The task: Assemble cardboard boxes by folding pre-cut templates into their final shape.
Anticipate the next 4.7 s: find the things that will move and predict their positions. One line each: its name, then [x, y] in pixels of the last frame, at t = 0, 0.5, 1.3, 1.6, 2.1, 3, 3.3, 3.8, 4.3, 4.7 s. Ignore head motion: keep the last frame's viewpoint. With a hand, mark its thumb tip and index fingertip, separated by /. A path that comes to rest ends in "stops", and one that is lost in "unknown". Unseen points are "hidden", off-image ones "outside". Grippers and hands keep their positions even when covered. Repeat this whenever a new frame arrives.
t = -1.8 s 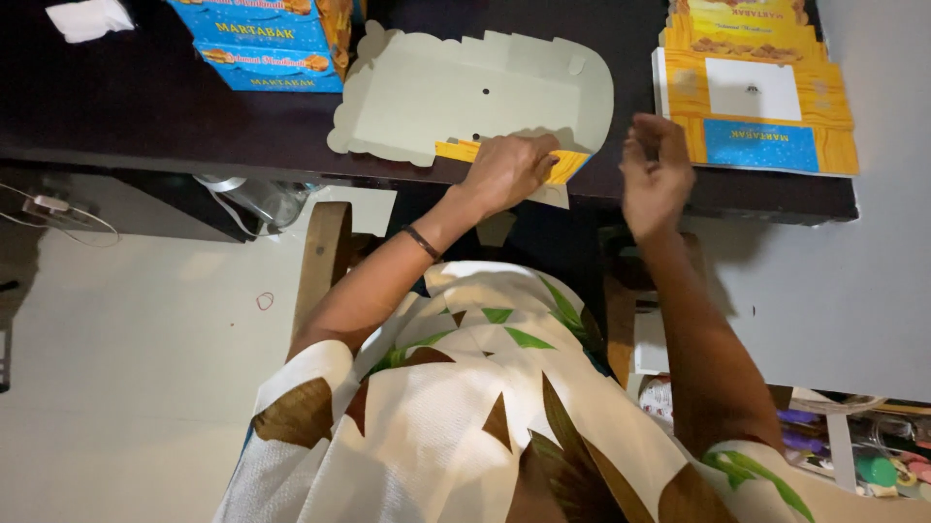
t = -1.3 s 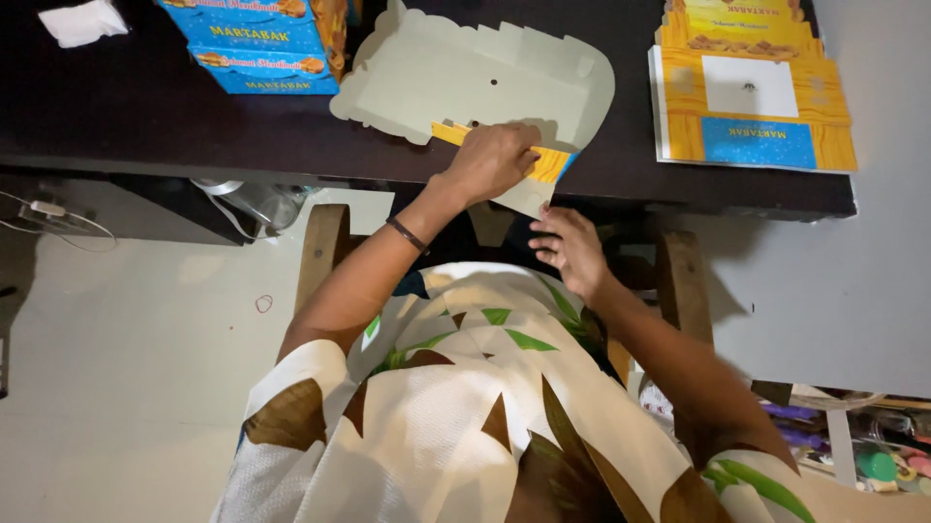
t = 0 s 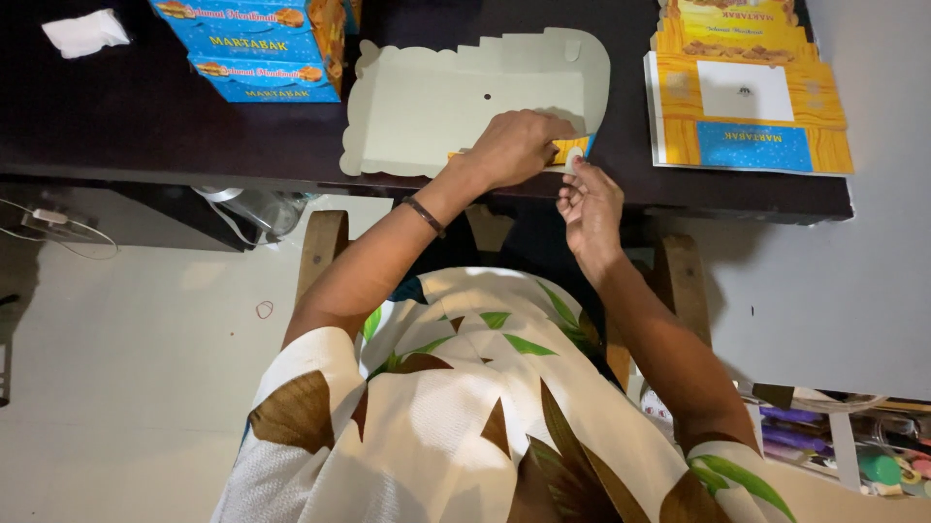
partly folded cardboard box template: [480, 106] [475, 105] [471, 107] [475, 109] [475, 109] [474, 112] [472, 118] stops

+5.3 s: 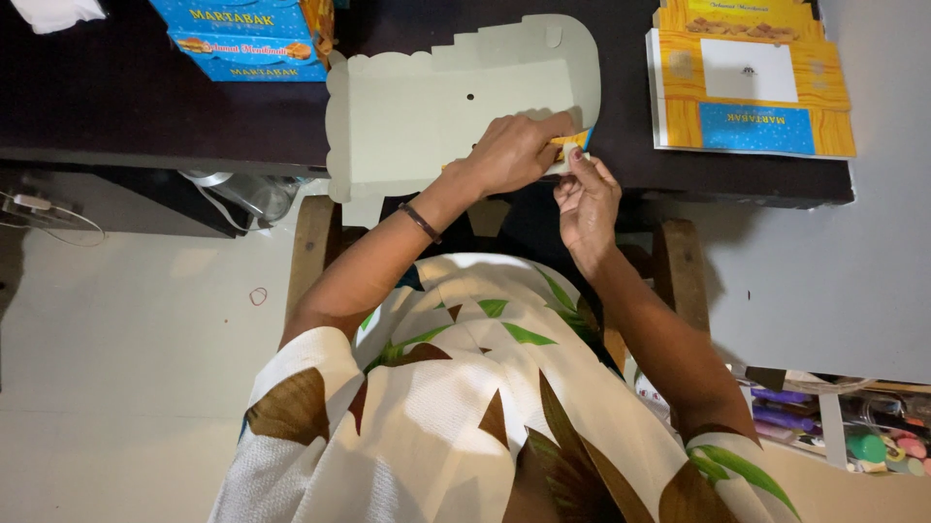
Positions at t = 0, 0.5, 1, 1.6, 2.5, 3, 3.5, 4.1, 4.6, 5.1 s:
left hand: [557, 146]/[568, 139] [554, 146]/[576, 131] [551, 156]/[580, 141] [555, 162]/[581, 151] [569, 155]/[578, 149] [551, 163]/[565, 113] [494, 164]/[506, 164] [484, 165]/[495, 157] [454, 170]/[458, 167] [459, 161]/[464, 161]
right hand: [574, 148]/[576, 166] [572, 150]/[577, 163] [567, 154]/[573, 167] [569, 151]/[575, 163] [576, 149]/[574, 167] [600, 141]/[594, 153] [557, 169]/[553, 142] stops

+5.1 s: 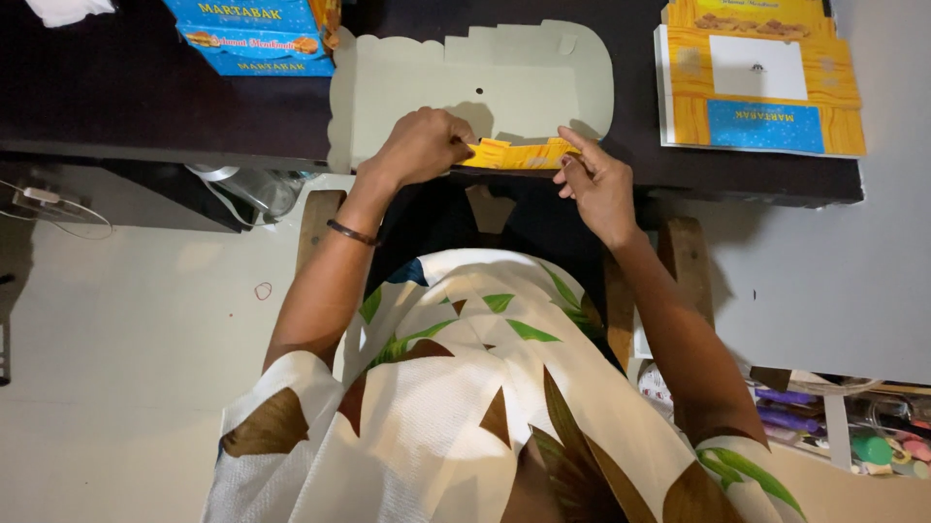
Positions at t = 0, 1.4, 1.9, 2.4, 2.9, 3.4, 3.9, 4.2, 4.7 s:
partly folded cardboard box template: [474, 102] [495, 107] [528, 89] [550, 71] [525, 76] [459, 68] [456, 67] [479, 71] [519, 88]
left hand: [468, 153]/[472, 153] [497, 163]/[499, 159] [514, 125]/[504, 131] [543, 115]/[535, 139] [528, 163]/[526, 163] [367, 128]/[386, 112] [513, 129]/[489, 121] [500, 137]/[484, 153] [485, 170]/[463, 169]
right hand: [569, 164]/[564, 129] [592, 153]/[584, 139] [604, 150]/[602, 144] [550, 180]/[541, 162] [683, 120]/[668, 121] [660, 128]/[647, 122] [636, 141]/[622, 138] [626, 146]/[614, 133] [571, 156]/[568, 126]

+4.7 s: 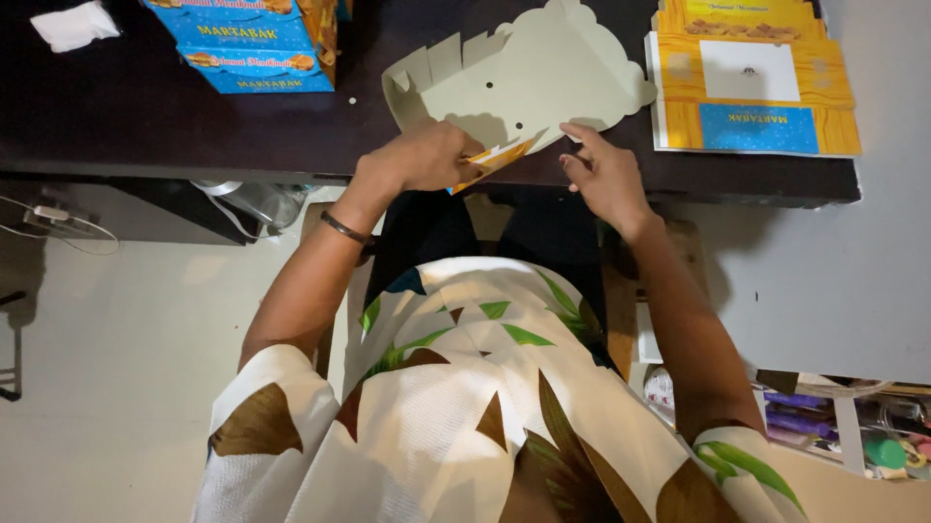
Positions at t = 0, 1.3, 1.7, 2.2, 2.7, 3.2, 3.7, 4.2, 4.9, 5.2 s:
partly folded cardboard box template: [512, 96] [526, 87] [524, 82] [523, 79] [511, 77] [504, 71] [507, 73] stops
left hand: [480, 176]/[460, 176] [512, 166]/[514, 163] [507, 160]/[522, 158] [502, 154]/[491, 169] [520, 154]/[515, 159] [511, 154]/[500, 156] [517, 151]/[492, 167] [512, 143]/[507, 162] [497, 134]/[551, 92] [525, 138]/[548, 122]
right hand: [565, 161]/[561, 132] [532, 140]/[527, 143] [521, 140]/[529, 153] [552, 134]/[540, 112] [536, 137]/[533, 129] [552, 145]/[545, 141] [527, 138]/[521, 163] [527, 151]/[517, 162] stops

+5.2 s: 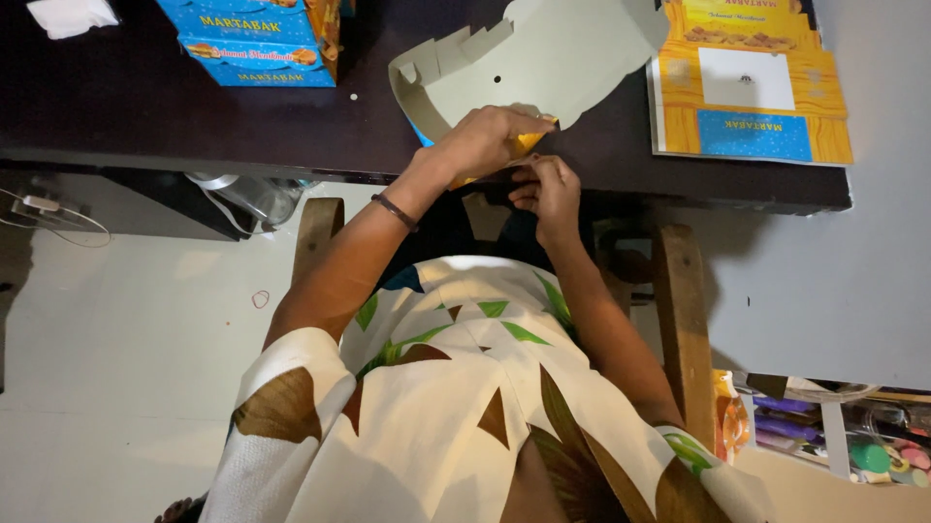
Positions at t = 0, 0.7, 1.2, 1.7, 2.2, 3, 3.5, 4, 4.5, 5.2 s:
partly folded cardboard box template: [521, 80] [501, 80] [498, 84] [498, 84] [497, 84] [497, 84] [499, 84] [505, 83] stops
left hand: [531, 143]/[554, 128] [514, 138]/[520, 139] [504, 145]/[508, 151] [499, 144]/[506, 148] [507, 144]/[505, 149] [510, 141]/[500, 146] [514, 148]/[504, 154] [513, 160]/[513, 159] [511, 159]/[522, 159] [514, 153]/[522, 154]

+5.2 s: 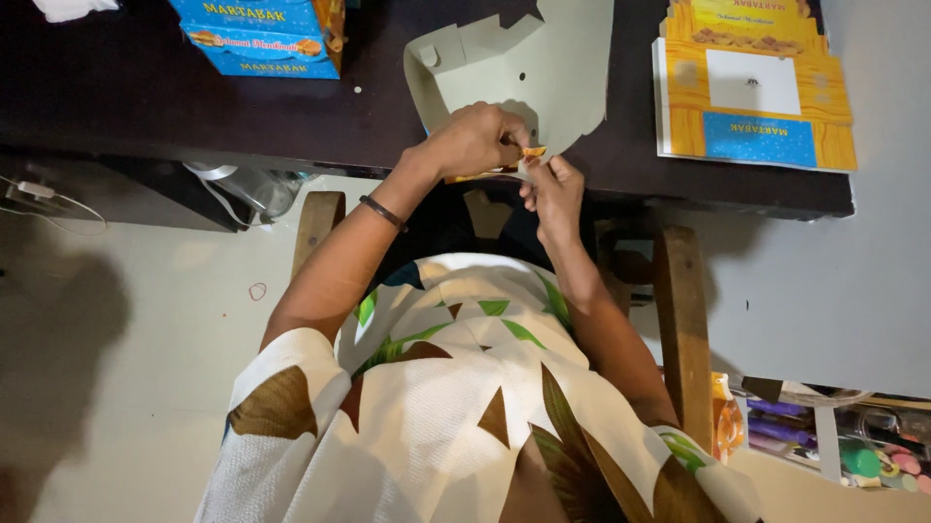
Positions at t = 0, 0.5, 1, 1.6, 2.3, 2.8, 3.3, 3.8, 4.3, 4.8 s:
partly folded cardboard box template: [516, 81] [516, 84] [519, 85] [517, 88] [511, 93] [512, 90] [508, 86] [507, 86] [507, 84] [557, 95]
left hand: [521, 149]/[529, 151] [515, 146]/[523, 143] [515, 151]/[525, 148] [521, 163]/[531, 161] [522, 166]/[516, 156] [521, 159]/[526, 147] [507, 166]/[517, 143] [510, 160]/[521, 149] [516, 163]/[530, 150] [503, 156]/[514, 137]
right hand: [527, 159]/[525, 167] [521, 175]/[523, 159] [529, 174]/[525, 162] [533, 170]/[542, 174] [527, 160]/[545, 149] [541, 165]/[549, 156] [537, 161]/[544, 151] [537, 163]/[543, 153] [548, 168]/[548, 151] [629, 149]/[656, 121]

